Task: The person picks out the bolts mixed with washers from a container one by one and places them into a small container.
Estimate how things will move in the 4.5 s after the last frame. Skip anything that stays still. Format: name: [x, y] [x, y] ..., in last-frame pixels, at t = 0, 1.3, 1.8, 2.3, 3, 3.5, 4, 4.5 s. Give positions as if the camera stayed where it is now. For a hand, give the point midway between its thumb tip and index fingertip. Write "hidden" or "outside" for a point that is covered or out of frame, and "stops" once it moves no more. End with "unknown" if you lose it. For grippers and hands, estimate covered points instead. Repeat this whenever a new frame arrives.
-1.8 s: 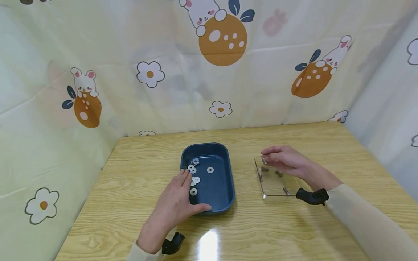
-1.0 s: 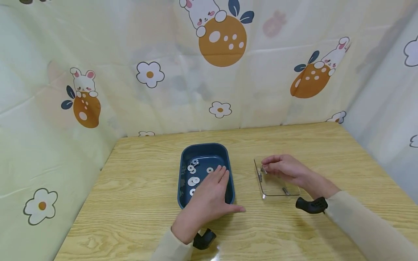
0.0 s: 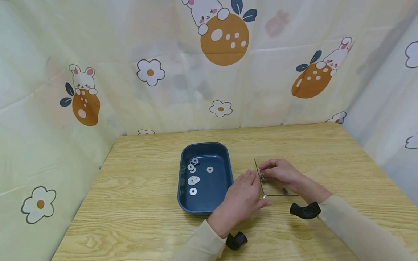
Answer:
left hand: [269, 185] [267, 181] [257, 177] [239, 176] [210, 174] [200, 180] [198, 188] unknown
right hand: [265, 168] [266, 167] [265, 159] [253, 153] [234, 153] [223, 151] [216, 151] [210, 154]

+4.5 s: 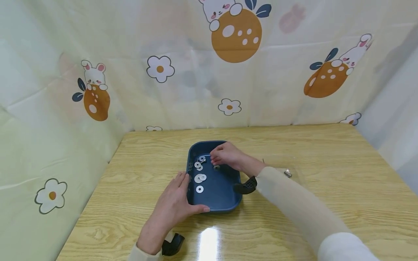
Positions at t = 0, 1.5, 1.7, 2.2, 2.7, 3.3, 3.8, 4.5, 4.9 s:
short silver bolt: hidden [194, 166] [194, 166] [194, 166] [199, 166] [200, 165] [208, 160] [226, 156] [240, 157]
right hand: [218, 153] [205, 158] [204, 159] [201, 161] [205, 160] [206, 160] [214, 156] [231, 152] [245, 153]

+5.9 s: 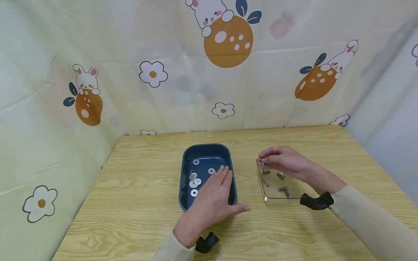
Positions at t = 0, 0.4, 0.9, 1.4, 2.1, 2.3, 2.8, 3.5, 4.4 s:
short silver bolt: [263, 162] [267, 167] [268, 175] [266, 179] stops
left hand: [246, 185] [257, 187] [270, 193] [273, 188] [269, 184] [269, 183] [260, 181] [243, 177] [215, 175]
right hand: [265, 158] [269, 161] [270, 169] [269, 172] [269, 171] [269, 170] [268, 165] [264, 161] [244, 159]

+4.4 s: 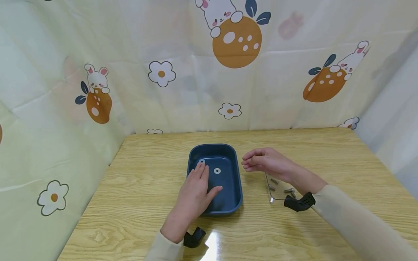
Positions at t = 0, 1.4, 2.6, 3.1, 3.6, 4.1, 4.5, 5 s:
left hand: [221, 175] [206, 188] stops
right hand: [251, 159] [220, 163] [204, 168] [203, 166] [207, 161] [205, 160] [201, 163] [199, 166]

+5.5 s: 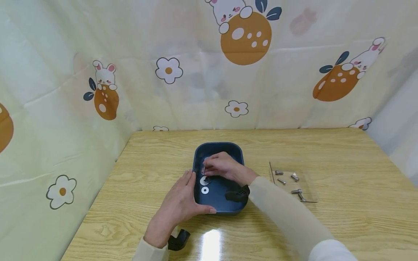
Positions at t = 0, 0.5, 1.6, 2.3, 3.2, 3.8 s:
long thin silver bolt: [204, 170] [214, 166] [244, 162] [268, 165] [280, 174] [278, 180]
right hand: [210, 162] [220, 158] [250, 156] [273, 158] [284, 166] [282, 172]

